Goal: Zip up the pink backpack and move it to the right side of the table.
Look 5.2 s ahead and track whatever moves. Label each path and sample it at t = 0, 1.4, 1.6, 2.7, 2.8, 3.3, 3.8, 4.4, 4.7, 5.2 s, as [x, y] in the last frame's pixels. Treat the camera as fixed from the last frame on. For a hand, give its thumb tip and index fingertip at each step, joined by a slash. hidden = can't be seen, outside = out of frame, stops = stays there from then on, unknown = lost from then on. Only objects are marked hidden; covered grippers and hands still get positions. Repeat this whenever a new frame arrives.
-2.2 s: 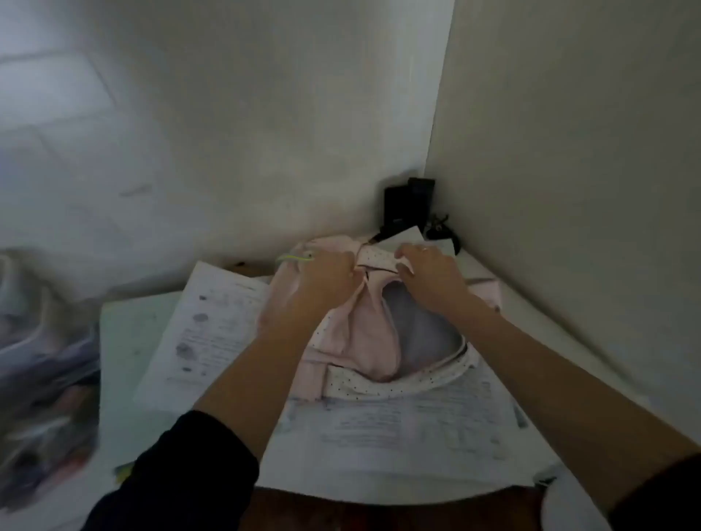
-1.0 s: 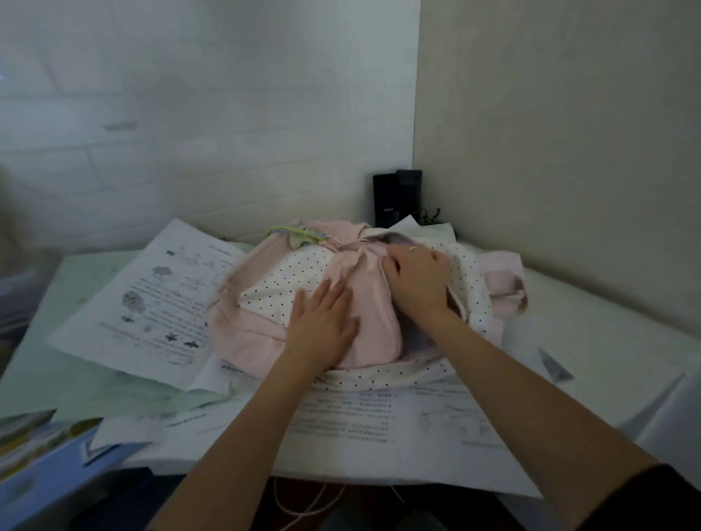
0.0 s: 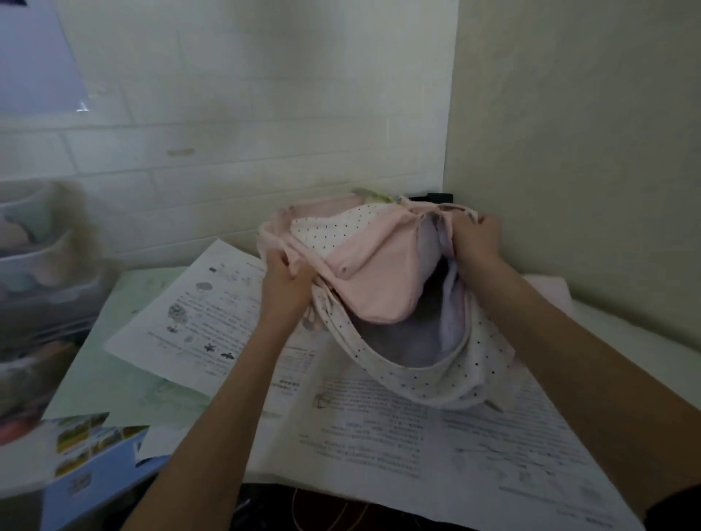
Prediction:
pink and white polka-dot backpack: [392, 293] [403, 354] [403, 353] [399, 364] stops
left hand: [304, 263]/[297, 261] [412, 275]/[415, 286] [405, 272]/[408, 287] [413, 288]/[406, 298] [413, 288]/[409, 295] [397, 285]/[398, 290] [311, 300]/[319, 307] [341, 294]/[327, 312] [321, 306]/[307, 323] [314, 325]/[302, 312]
right hand: [449, 214]/[452, 222] [461, 296]/[457, 286] [440, 289]/[429, 276] [428, 310]/[422, 310] [431, 311]/[428, 311] [423, 305]/[424, 309] [424, 301]/[423, 301] [433, 308]/[418, 286] [430, 308]/[417, 283] [447, 290]/[458, 258]

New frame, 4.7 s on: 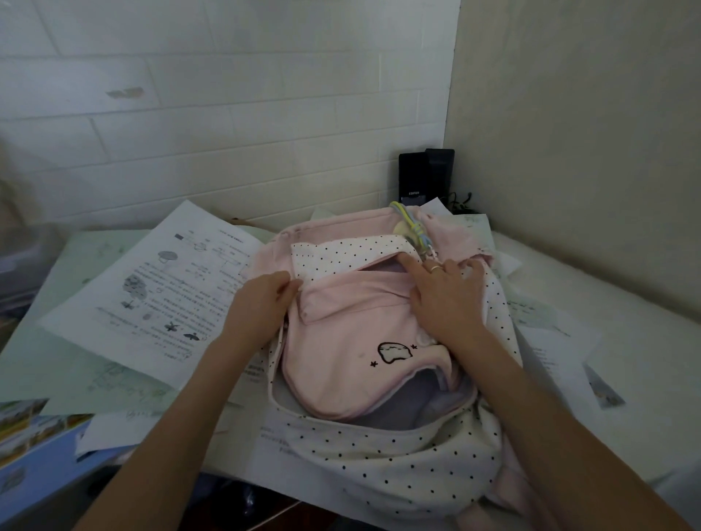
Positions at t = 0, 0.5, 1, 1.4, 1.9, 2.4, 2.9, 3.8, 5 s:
pink and white polka-dot backpack: [381, 346] [385, 344] [387, 347] [392, 342] [391, 325] [439, 288] [546, 292] [549, 318] [592, 305]
left hand: [296, 280]/[278, 300] [286, 301]/[274, 286] [293, 312]/[290, 333] [346, 333]/[338, 328] [368, 353]/[369, 339] [418, 324]/[414, 299] [520, 333]/[529, 305] [390, 342]/[386, 344] [540, 347]/[568, 296]
right hand: [420, 282]/[406, 253] [440, 262]/[454, 224] [455, 312]/[477, 268] [471, 277]/[525, 269] [454, 300]/[489, 241] [512, 257]/[525, 198] [606, 282]/[628, 239] [423, 377]/[420, 312] [571, 351]/[573, 373]

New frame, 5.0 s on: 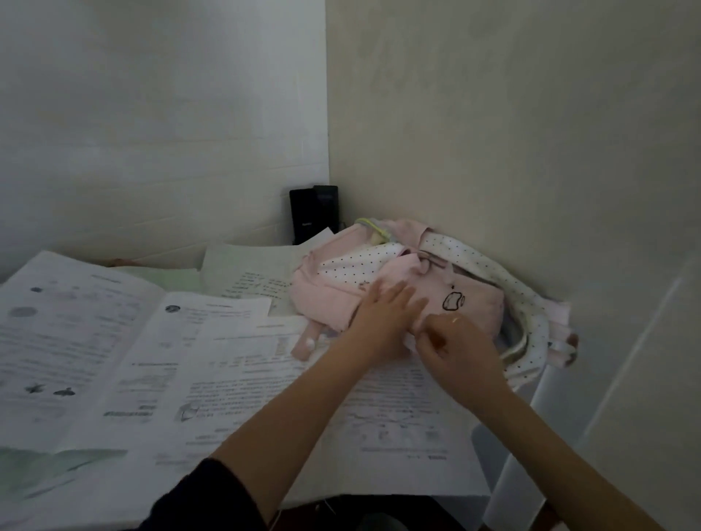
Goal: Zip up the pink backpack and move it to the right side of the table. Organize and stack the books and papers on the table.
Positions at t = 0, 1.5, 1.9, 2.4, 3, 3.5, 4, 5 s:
pink and white polka-dot backpack: [433, 298] [479, 210] [491, 214] [471, 220] stops
white printed exam sheet with dense text: [329, 411] [329, 411] [329, 411] [329, 411] [261, 411] [202, 409] [186, 387] [185, 461]
left hand: [409, 338]/[423, 295] [495, 314]/[491, 240] [479, 326]/[488, 271] [346, 361]/[325, 318] [222, 387]/[156, 359] [180, 395]/[152, 354] [140, 375]/[128, 334] [184, 412]/[155, 342]
right hand: [416, 333]/[421, 350] [522, 186]/[534, 172] [479, 249]/[479, 217] [347, 381]/[354, 342] [360, 387]/[394, 337] [317, 377]/[313, 313] [321, 300]/[329, 263] [200, 371]/[199, 347]

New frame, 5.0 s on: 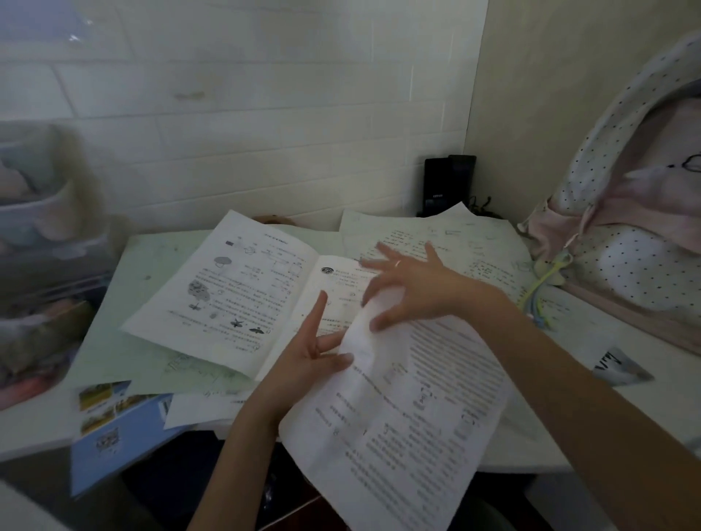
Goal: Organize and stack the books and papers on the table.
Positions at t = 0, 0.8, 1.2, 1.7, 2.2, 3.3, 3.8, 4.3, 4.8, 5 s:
white printed exam sheet with dense text: [400, 405] [412, 286] [408, 297] [391, 322] [398, 315] [333, 280] hidden hidden hidden hidden
white exam sheet with illustrations: [257, 298] [280, 312] [286, 312] [323, 303] [313, 325] [387, 314] [378, 323] [399, 215] [412, 231] [482, 236]
left hand: [352, 359]/[324, 292] [227, 325]/[158, 315] [258, 312]/[168, 304] [243, 317]/[284, 287] [263, 336]/[244, 312] [342, 311]/[311, 303] [345, 272]/[363, 267] [383, 270]/[372, 253] [334, 255]/[354, 268] [349, 299]/[334, 290]
right hand: [367, 326]/[362, 303] [469, 297]/[451, 267] [466, 305]/[447, 282] [440, 304]/[427, 277] [402, 305]/[390, 280] [439, 298]/[441, 267] [384, 279]/[375, 236] [446, 220]/[435, 211] [450, 239]/[450, 228] [501, 260]/[508, 256]

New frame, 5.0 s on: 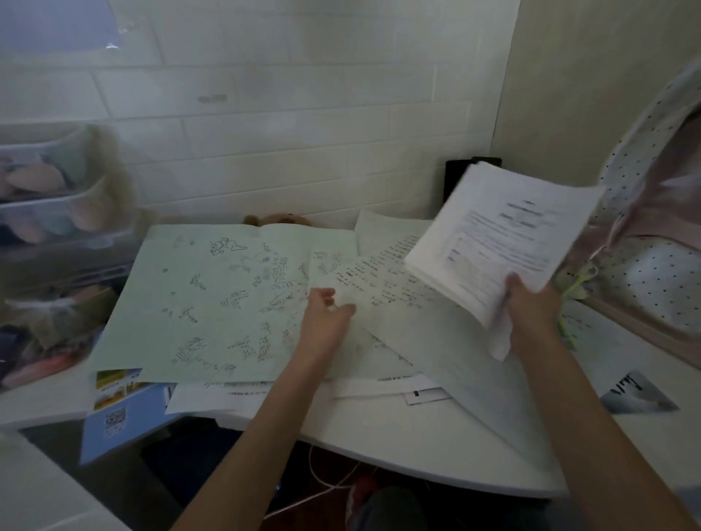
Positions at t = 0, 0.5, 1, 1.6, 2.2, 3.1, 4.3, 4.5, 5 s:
white exam sheet with illustrations: [502, 243] [512, 254] [498, 260] [528, 260] [507, 246] [376, 276] [484, 229] [485, 292] [502, 308]
green sheet with rows of handwriting: [444, 339] [451, 337] [442, 321] [367, 288] [332, 298] [383, 370] hidden hidden hidden
green sheet with scattered scribbled calculations: [279, 323] [279, 323] [279, 323] [279, 323] [279, 323] [279, 323] [279, 323] [313, 332] [338, 338]
left hand: [351, 301]/[338, 291] [379, 307]/[373, 308] [408, 301]/[412, 297] [295, 300]/[307, 283] [246, 281]/[269, 274] [322, 198]/[338, 193] [305, 311]/[284, 297] [262, 327]/[192, 304] [246, 282]/[246, 273]
right hand: [514, 270]/[523, 266] [511, 278]/[523, 279] [511, 283]/[521, 278] [524, 285]/[548, 276] [503, 267]/[505, 258] [407, 246]/[404, 217] [508, 247]/[509, 246] [516, 287]/[527, 287] [415, 289]/[412, 268]

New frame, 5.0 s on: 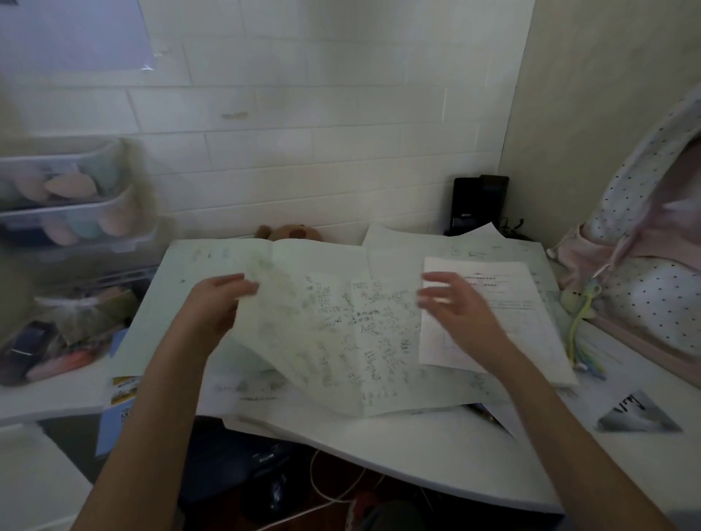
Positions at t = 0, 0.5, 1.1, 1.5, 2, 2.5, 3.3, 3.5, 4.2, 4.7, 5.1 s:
green sheet with scattered scribbled calculations: [345, 339] [373, 323] [412, 331] [341, 290] [446, 272] [485, 310] [491, 252] [524, 246] [500, 332] stops
mostly blank green creased sheet: [219, 268] [219, 268] [219, 268] [219, 268] [219, 268] [219, 268] [219, 268] [219, 268] [257, 318] [210, 328] [285, 325]
left hand: [259, 287]/[259, 280] [386, 254]/[378, 279] [381, 321]/[373, 322] [307, 267]/[310, 264] [379, 277]/[395, 279] [441, 290]/[419, 286] [451, 270]/[443, 257] [432, 287]/[429, 293] [180, 324]/[168, 314] [147, 293]/[134, 278] [297, 292]/[315, 299]
right hand: [420, 300]/[418, 280] [351, 306]/[393, 248] [455, 319]/[474, 287] [410, 300]/[424, 269] [480, 285]/[480, 279] [528, 332]/[548, 300] [518, 247]/[525, 239] [559, 233]/[576, 223] [346, 320]/[374, 286] [362, 332]/[371, 296] [373, 320]/[365, 317]

